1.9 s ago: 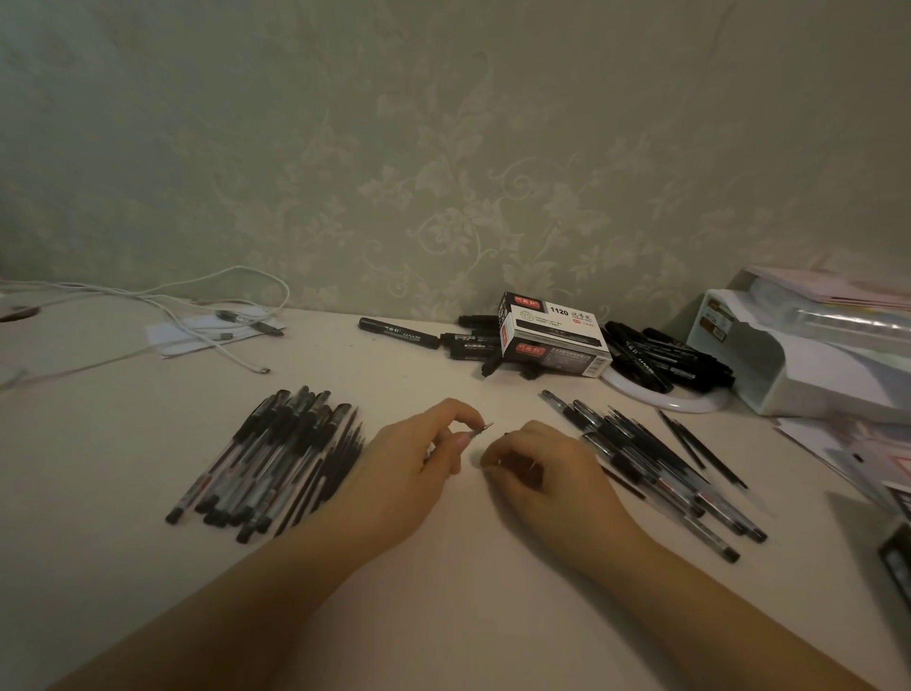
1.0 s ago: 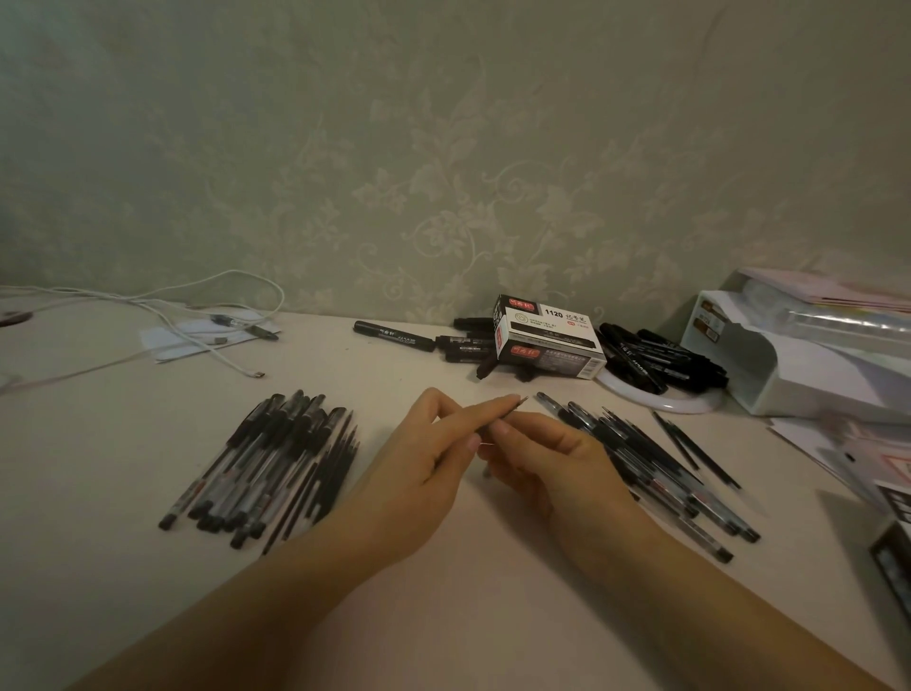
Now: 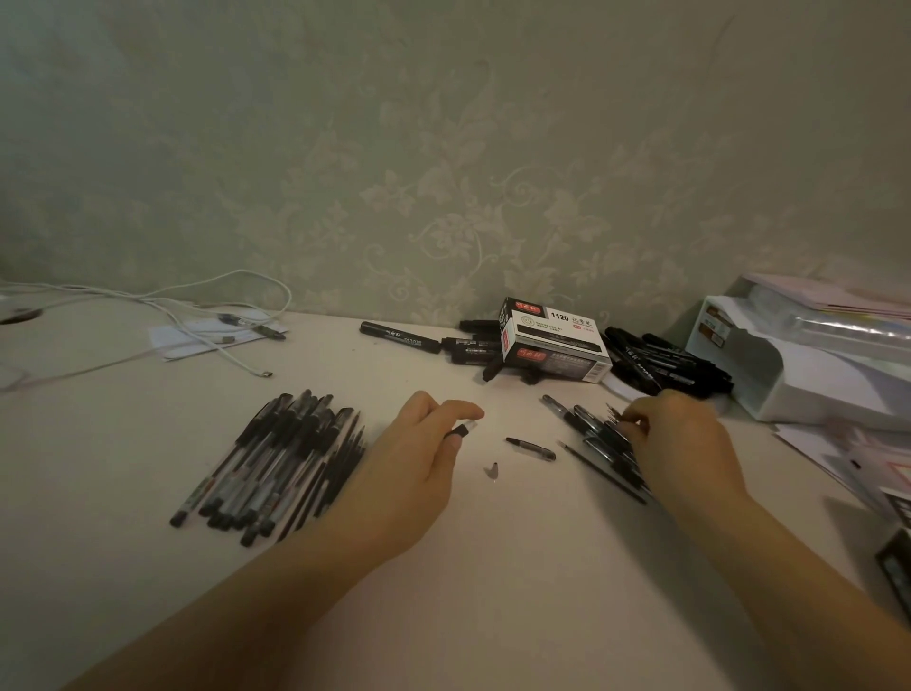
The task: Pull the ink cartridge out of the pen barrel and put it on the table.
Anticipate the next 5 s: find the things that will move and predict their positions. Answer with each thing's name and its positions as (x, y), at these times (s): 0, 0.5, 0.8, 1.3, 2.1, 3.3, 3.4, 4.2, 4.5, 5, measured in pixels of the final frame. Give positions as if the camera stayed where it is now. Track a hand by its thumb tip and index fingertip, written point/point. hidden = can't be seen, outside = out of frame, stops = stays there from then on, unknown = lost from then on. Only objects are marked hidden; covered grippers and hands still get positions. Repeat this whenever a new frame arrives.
clear gel pen barrel with black grip: (458, 432) (408, 417) (408, 417) (408, 419) (450, 456) (451, 458) (452, 456) (437, 449) (443, 459) (452, 473)
black ink cartridge with clear end: hidden hidden hidden (390, 509) (539, 416) (529, 423) (527, 422) (483, 422) (493, 438) hidden
small silver pen tip cone: (492, 470) (492, 470) (492, 470) (492, 470) (492, 470) (492, 470) (492, 470) (495, 472) (517, 433) (500, 454)
left hand: (461, 426)/(489, 402) (426, 425)/(411, 405) (378, 429)/(362, 430) (418, 411)/(401, 437) (488, 436)/(503, 437) (489, 442)/(504, 445) (490, 441)/(506, 445) (471, 426)/(483, 418) (476, 439)/(497, 436) (490, 456)/(496, 456)
right hand: (623, 420)/(626, 422) (557, 417)/(544, 406) (525, 437)/(512, 433) (507, 439)/(494, 434) (559, 403)/(548, 404) (538, 414)/(530, 412) (509, 435)/(501, 431) (486, 480)/(482, 463) (522, 435)/(518, 424) (496, 458)/(491, 447)

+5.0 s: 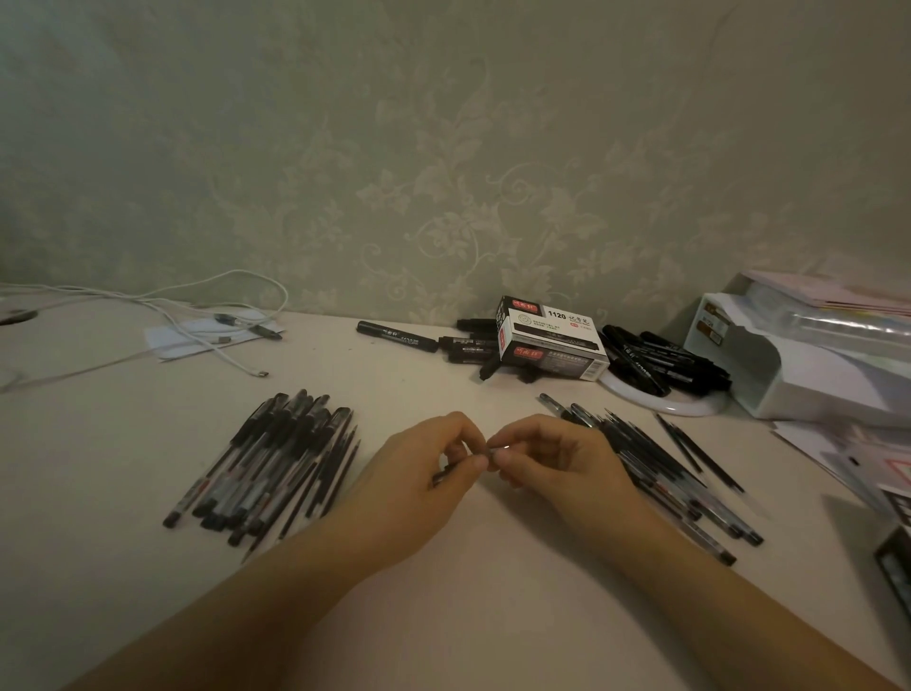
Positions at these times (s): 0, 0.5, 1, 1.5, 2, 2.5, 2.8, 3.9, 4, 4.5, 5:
clear gel pen barrel with black grip: (447, 472) (459, 467) (463, 472) (459, 463) (450, 444) (448, 451) (455, 458) (467, 461) (466, 460) (422, 396) (318, 401)
small silver pen tip cone: (495, 453) (496, 459) (497, 468) (492, 457) (484, 431) (483, 445) (485, 457) hidden hidden hidden hidden
clear pen cap with black clip: (515, 442) (515, 442) (515, 442) (515, 442) (515, 442) (523, 438) (507, 456) (493, 464) (493, 463) (448, 382) (333, 394)
left hand: (485, 454)/(491, 454) (489, 464)/(498, 457) (494, 469)/(499, 461) (487, 461)/(494, 456) (471, 442)/(473, 435) (465, 446)/(475, 438) (476, 457)/(482, 444) (486, 458)/(475, 464) (486, 453)/(475, 461) (426, 397)/(426, 396) (299, 393)/(300, 402)
right hand: (491, 457)/(486, 446) (496, 433)/(505, 484) (493, 439)/(505, 481) (493, 442)/(500, 478) (550, 400)/(536, 412) (525, 443)/(516, 439) (494, 458)/(485, 450) (499, 465)/(485, 461) (500, 463)/(486, 462) (508, 425)/(506, 410) (507, 439)/(500, 425)

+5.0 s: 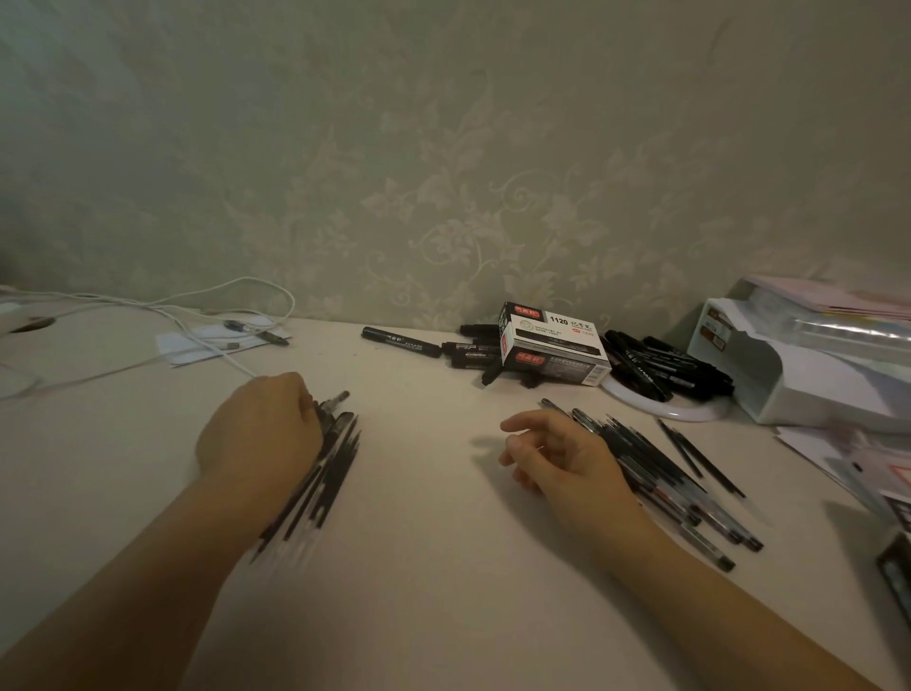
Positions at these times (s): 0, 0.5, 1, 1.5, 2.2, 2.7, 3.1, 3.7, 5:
clear gel pen barrel with black grip: hidden hidden hidden (619, 421) (473, 466) (459, 465) (459, 460) (447, 426) (473, 460)
small silver pen tip cone: hidden hidden hidden hidden hidden hidden hidden (464, 420) (490, 457)
left hand: (304, 398)/(305, 407) (357, 394)/(350, 397) (485, 474)/(493, 465) (470, 465)/(475, 469) (483, 464)/(488, 467) (490, 463)/(482, 473) (492, 454)/(492, 453) (459, 423)/(456, 423) (490, 462)/(498, 477)
right hand: (507, 443)/(499, 430) (504, 444)/(495, 431) (596, 434)/(592, 426) (591, 441)/(585, 417) (493, 451)/(494, 447) (490, 456)/(489, 460) (494, 449)/(494, 451) (508, 445)/(510, 438) (489, 452)/(495, 489)

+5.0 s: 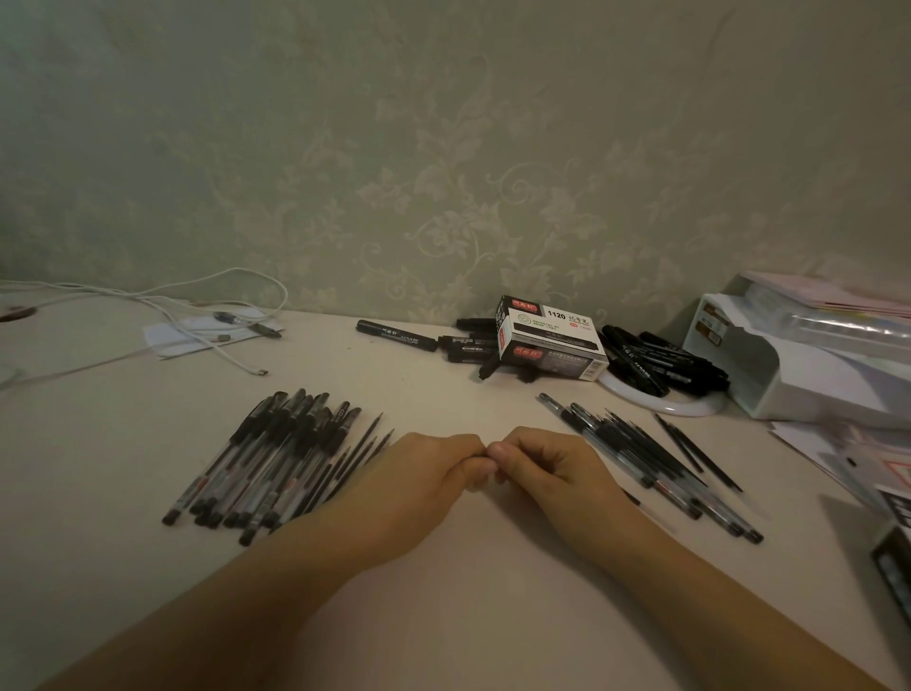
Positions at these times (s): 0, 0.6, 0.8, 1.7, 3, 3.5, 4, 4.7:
clear gel pen barrel with black grip: (473, 454) (476, 450) (473, 455) (476, 449) (437, 459) (435, 457) (450, 455) (437, 446)
small silver pen tip cone: (490, 452) (493, 447) (497, 449) (490, 453) (523, 426) (495, 465) (501, 469) (501, 469)
thin black ink cartridge: hidden hidden hidden hidden (495, 437) (492, 433) (511, 415) (619, 418)
left hand: (490, 457)/(497, 472) (497, 454)/(491, 464) (497, 461)/(473, 462) (482, 443)/(484, 472) (477, 451)/(487, 450) (469, 442)/(494, 430) (486, 442)/(515, 397) (463, 438)/(474, 417)
right hand: (489, 446)/(495, 484) (492, 441)/(483, 462) (495, 443)/(484, 457) (495, 453)/(480, 444) (520, 427)/(518, 422) (490, 465)/(483, 458) (504, 423)/(488, 422) (621, 416)/(620, 418)

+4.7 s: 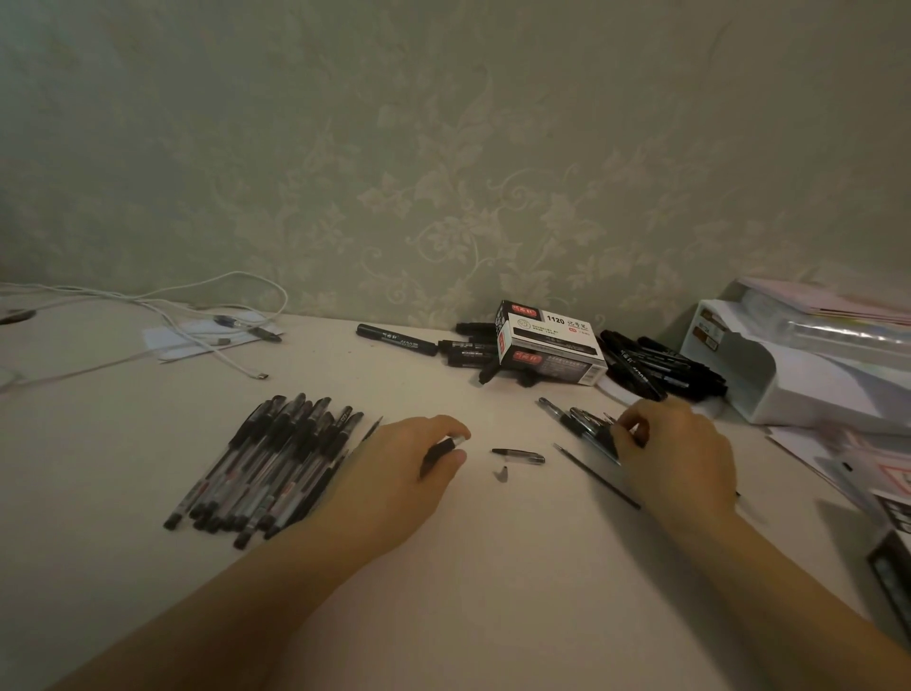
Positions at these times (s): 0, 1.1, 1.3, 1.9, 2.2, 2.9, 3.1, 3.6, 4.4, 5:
clear gel pen barrel with black grip: (438, 450) (365, 428) (364, 425) (409, 459) (420, 465) (449, 472) (444, 466) (443, 464) (438, 462) (446, 475)
small silver pen tip cone: (501, 473) (501, 473) (501, 473) (501, 473) (501, 473) (501, 473) (501, 473) (501, 473) (504, 473) (488, 459)
black ink cartridge with clear end: hidden (374, 437) (374, 435) (426, 476) (422, 477) (547, 435) (555, 422) (544, 427) (482, 447) hidden
left hand: (465, 442)/(474, 422) (374, 423)/(358, 430) (366, 417)/(351, 422) (443, 469)/(403, 478) (418, 463)/(402, 478) (489, 455)/(498, 474) (487, 449)/(500, 464) (489, 444)/(502, 457) (471, 446)/(486, 446) (486, 459)/(489, 453)
right hand: (621, 421)/(619, 422) (534, 436)/(529, 438) (534, 437)/(528, 439) (533, 435)/(525, 439) (532, 436)/(523, 437) (574, 398)/(555, 414) (598, 395)/(573, 405) (581, 398)/(563, 407) (503, 460)/(500, 459) (494, 464)/(488, 455)

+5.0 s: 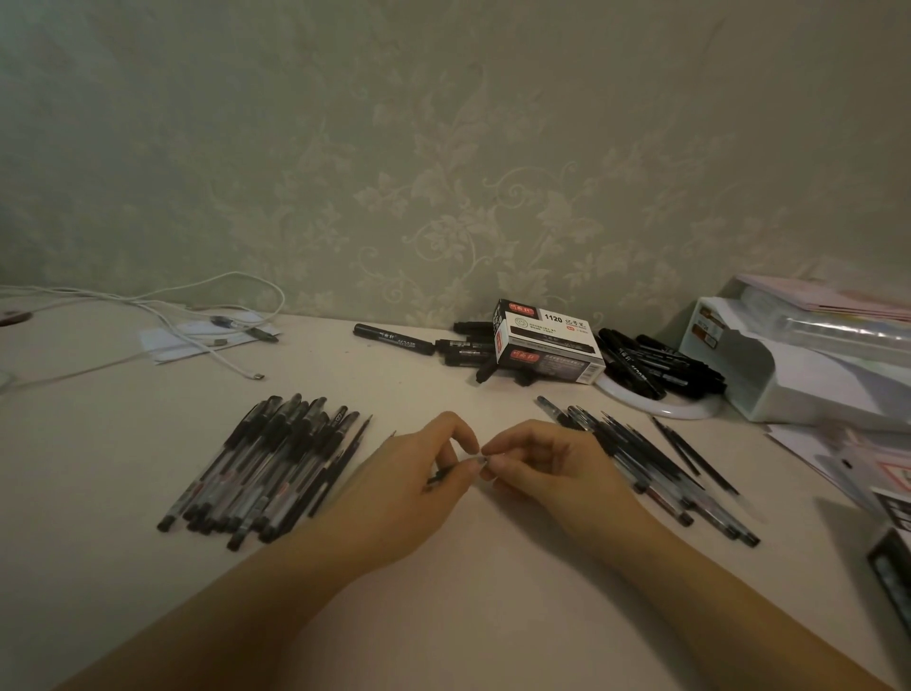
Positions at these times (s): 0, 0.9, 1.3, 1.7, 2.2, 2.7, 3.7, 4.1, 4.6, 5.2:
clear gel pen barrel with black grip: (441, 474) (465, 459) (460, 464) (452, 456) (458, 461) (459, 457) (443, 456) (458, 458) (458, 458) (299, 389)
clear pen cap with black clip: hidden hidden hidden hidden hidden hidden (518, 432) (501, 454) (488, 460) (306, 376)
left hand: (482, 458)/(485, 453) (480, 456)/(489, 477) (485, 467)/(490, 463) (478, 457)/(485, 454) (485, 462)/(491, 457) (481, 459)/(484, 456) (457, 452)/(468, 446) (475, 458)/(478, 448) (477, 453)/(479, 455) (296, 385)/(289, 387)
right hand: (490, 463)/(484, 454) (491, 460)/(490, 461) (486, 453)/(488, 471) (486, 450)/(481, 460) (484, 453)/(485, 469) (498, 430)/(496, 468) (515, 442)/(509, 433) (495, 454)/(486, 442) (492, 455)/(484, 450) (511, 428)/(500, 427)

